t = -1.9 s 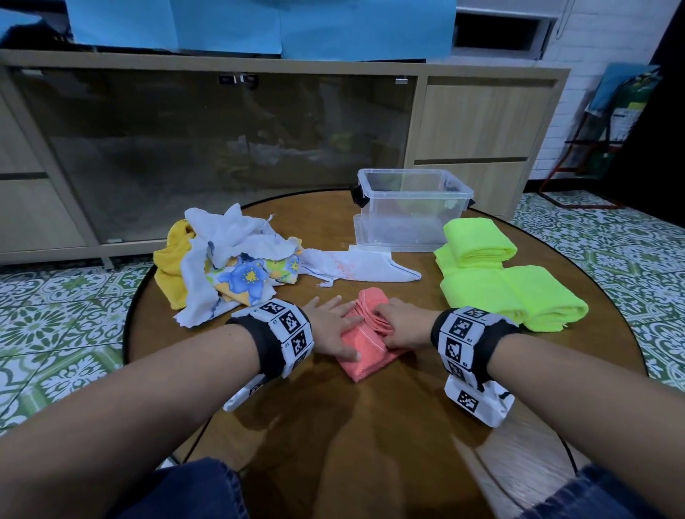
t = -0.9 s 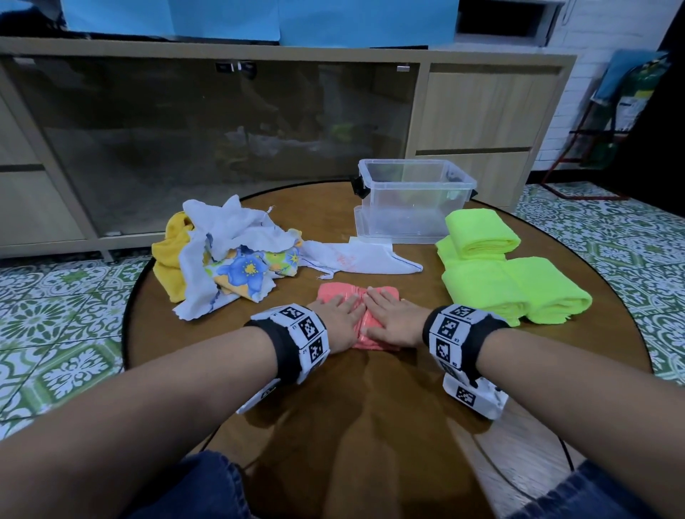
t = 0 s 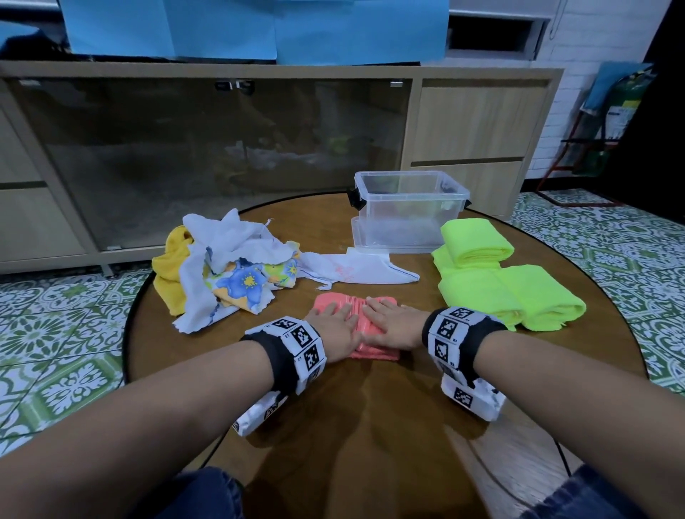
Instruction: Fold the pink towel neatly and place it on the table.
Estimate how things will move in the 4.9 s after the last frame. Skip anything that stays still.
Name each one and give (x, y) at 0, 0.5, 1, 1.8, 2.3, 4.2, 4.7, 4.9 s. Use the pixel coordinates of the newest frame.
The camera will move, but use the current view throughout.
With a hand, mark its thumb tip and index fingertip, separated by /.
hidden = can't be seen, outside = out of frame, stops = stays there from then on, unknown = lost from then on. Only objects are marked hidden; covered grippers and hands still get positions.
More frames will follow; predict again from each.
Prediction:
pink towel: (358, 324) (357, 320) (361, 314) (357, 301) (356, 313) (417, 308) (418, 297) (419, 294)
floral printed towel with white back: (236, 284) (236, 284) (236, 284) (236, 284) (236, 284) hidden (302, 292) (345, 296)
left hand: (365, 331)/(357, 308) (366, 349)/(373, 316) (343, 343)/(356, 313) (328, 285)/(320, 292) (333, 297)/(323, 307) unknown
right hand: (362, 337)/(362, 305) (402, 337)/(389, 314) (388, 345)/(384, 325) (371, 283)/(379, 292) (367, 298)/(377, 302) (424, 281)/(414, 265) (414, 309)/(407, 277) (415, 309)/(409, 277)

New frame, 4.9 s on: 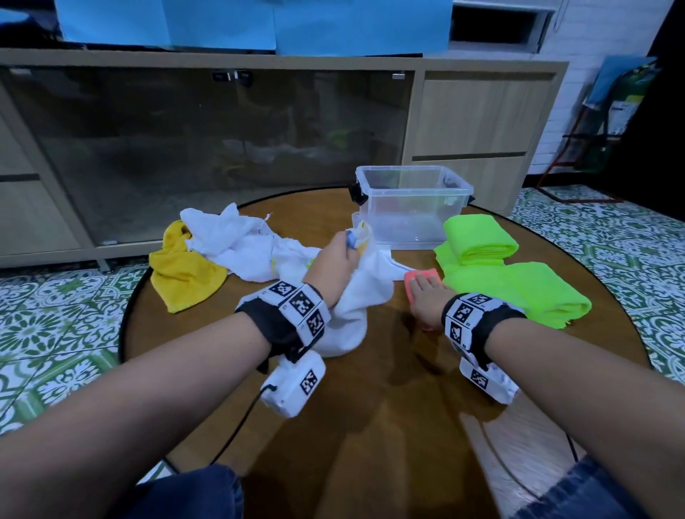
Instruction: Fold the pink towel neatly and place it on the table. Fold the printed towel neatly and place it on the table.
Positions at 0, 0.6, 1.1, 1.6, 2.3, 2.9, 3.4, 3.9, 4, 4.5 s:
pink towel: (422, 291) (402, 308) (409, 296) (413, 299) (414, 297) (443, 296) (440, 300) (439, 306) (439, 307) (444, 292)
floral printed towel with white back: (348, 294) (342, 311) (295, 322) (313, 320) (354, 279) stops
left hand: (348, 249)/(351, 256) (358, 248)/(357, 268) (309, 289)/(287, 295) (335, 271)/(336, 268) (392, 291)/(379, 266) (421, 279)/(422, 265) (436, 294)/(425, 273) (440, 318)/(419, 283) (436, 315)/(415, 286) (391, 283)/(387, 273)
right hand: (417, 306)/(412, 273) (367, 292)/(364, 294) (388, 318)/(389, 293) (431, 275)/(423, 275) (429, 302)/(416, 303) (446, 269)/(450, 285) (437, 303)/(426, 296) (439, 306)/(421, 281) (439, 308)/(422, 283) (450, 303)/(430, 280)

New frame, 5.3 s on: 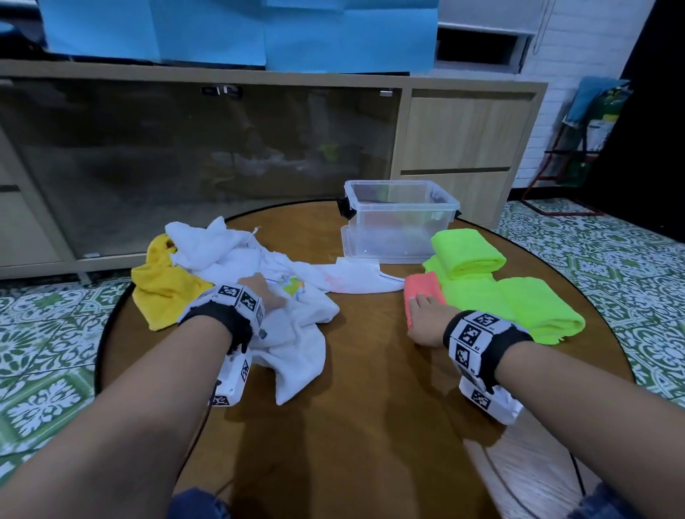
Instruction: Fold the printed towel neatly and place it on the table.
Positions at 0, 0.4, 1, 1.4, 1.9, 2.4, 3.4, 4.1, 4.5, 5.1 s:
pink towel: (423, 296) (397, 319) stops
floral printed towel with white back: (287, 332) (294, 344) (314, 367) (323, 358) (359, 359) (310, 317) (317, 307) (325, 340) (313, 343) (297, 348)
left hand: (284, 299)/(264, 303) (303, 287)/(314, 295) (329, 290)/(323, 295) (281, 241)/(277, 243) (290, 282)/(273, 280) (176, 224)/(186, 228) (247, 216)/(246, 224) (330, 260)/(331, 266) (330, 262)/(329, 267) (330, 266)/(331, 271)
right hand: (412, 324)/(414, 300) (359, 284)/(351, 254) (345, 275)/(357, 279) (343, 275)/(366, 277) (402, 254)/(412, 262) (413, 270)/(446, 271) (410, 236)/(407, 230) (356, 289)/(339, 280) (339, 275)/(369, 286) (331, 284)/(366, 289)

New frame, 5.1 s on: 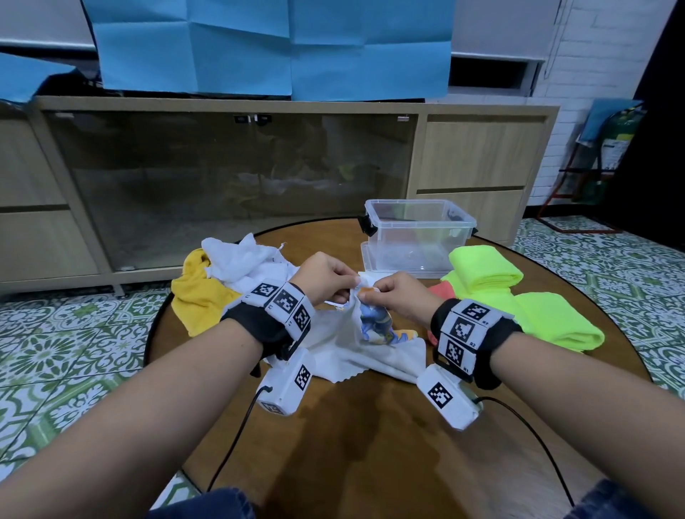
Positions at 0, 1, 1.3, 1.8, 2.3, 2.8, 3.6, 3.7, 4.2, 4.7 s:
floral printed towel with white back: (356, 337) (348, 301) (325, 302) (333, 285) (347, 281) (360, 313) (311, 309) (312, 310) (327, 272) (337, 283)
left hand: (357, 278)/(358, 284) (303, 206)/(309, 204) (256, 224)/(259, 225) (253, 223)/(256, 225) (263, 229)/(268, 231) (353, 238)/(355, 233) (259, 218)/(261, 220) (270, 217)/(273, 218) (291, 169)/(295, 170) (308, 169)/(313, 170)
right hand: (358, 295)/(392, 300) (357, 274)/(373, 274) (383, 288)/(404, 287) (399, 243)/(409, 234) (410, 229)/(412, 235) (372, 255)/(380, 256) (405, 291)/(414, 301) (400, 286)/(408, 299) (384, 280)/(404, 262) (383, 288)/(379, 264)

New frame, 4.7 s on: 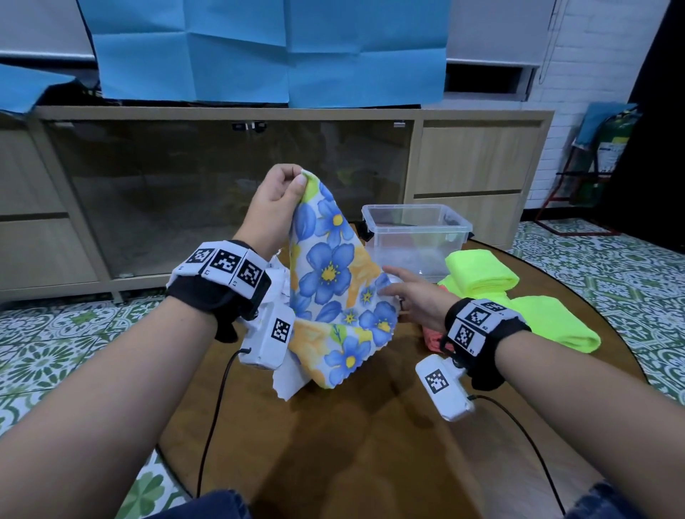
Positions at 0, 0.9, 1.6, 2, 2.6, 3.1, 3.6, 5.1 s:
floral printed towel with white back: (332, 289) (342, 278) (346, 359) (352, 374) (351, 373) (338, 367) stops
left hand: (302, 177)/(306, 178) (249, 205)/(252, 200) (273, 349)/(275, 359) (288, 324)/(293, 315) (295, 339)/(289, 323) (329, 314)/(329, 307) (329, 301)/(327, 307) (342, 299)/(339, 298)
right hand: (378, 293)/(375, 269) (426, 216)/(420, 209) (419, 358)/(418, 360) (410, 317)/(403, 317) (405, 337)/(404, 334) (337, 310)/(336, 298) (335, 305)/(344, 304) (338, 293)/(346, 299)

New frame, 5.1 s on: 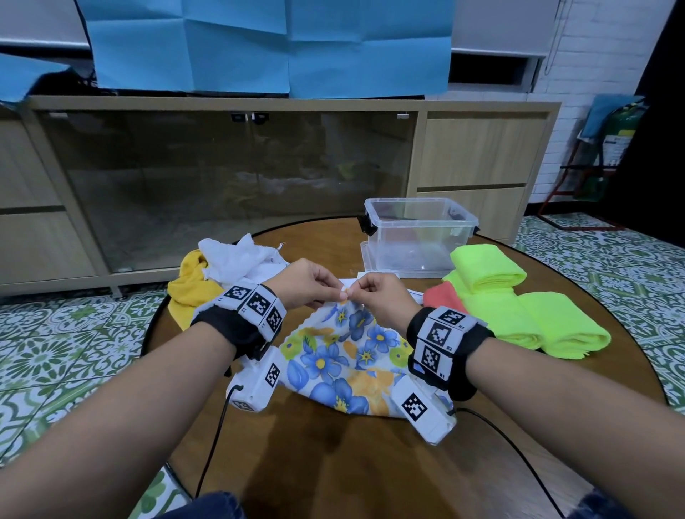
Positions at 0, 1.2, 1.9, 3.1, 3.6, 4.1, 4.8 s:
floral printed towel with white back: (345, 362) (327, 320) (324, 302) (343, 275) (355, 287) (356, 303) (351, 274)
left hand: (346, 295)/(344, 294) (299, 236)/(302, 235) (264, 233)/(267, 238) (261, 231)/(273, 224) (265, 235)/(273, 230) (268, 255)/(275, 245) (267, 243)/(271, 250)
right hand: (342, 289)/(350, 295) (362, 310)/(385, 312) (387, 295)/(394, 302) (418, 235)/(422, 236) (438, 230)/(433, 230) (427, 245)/(433, 246) (423, 251)/(431, 250)

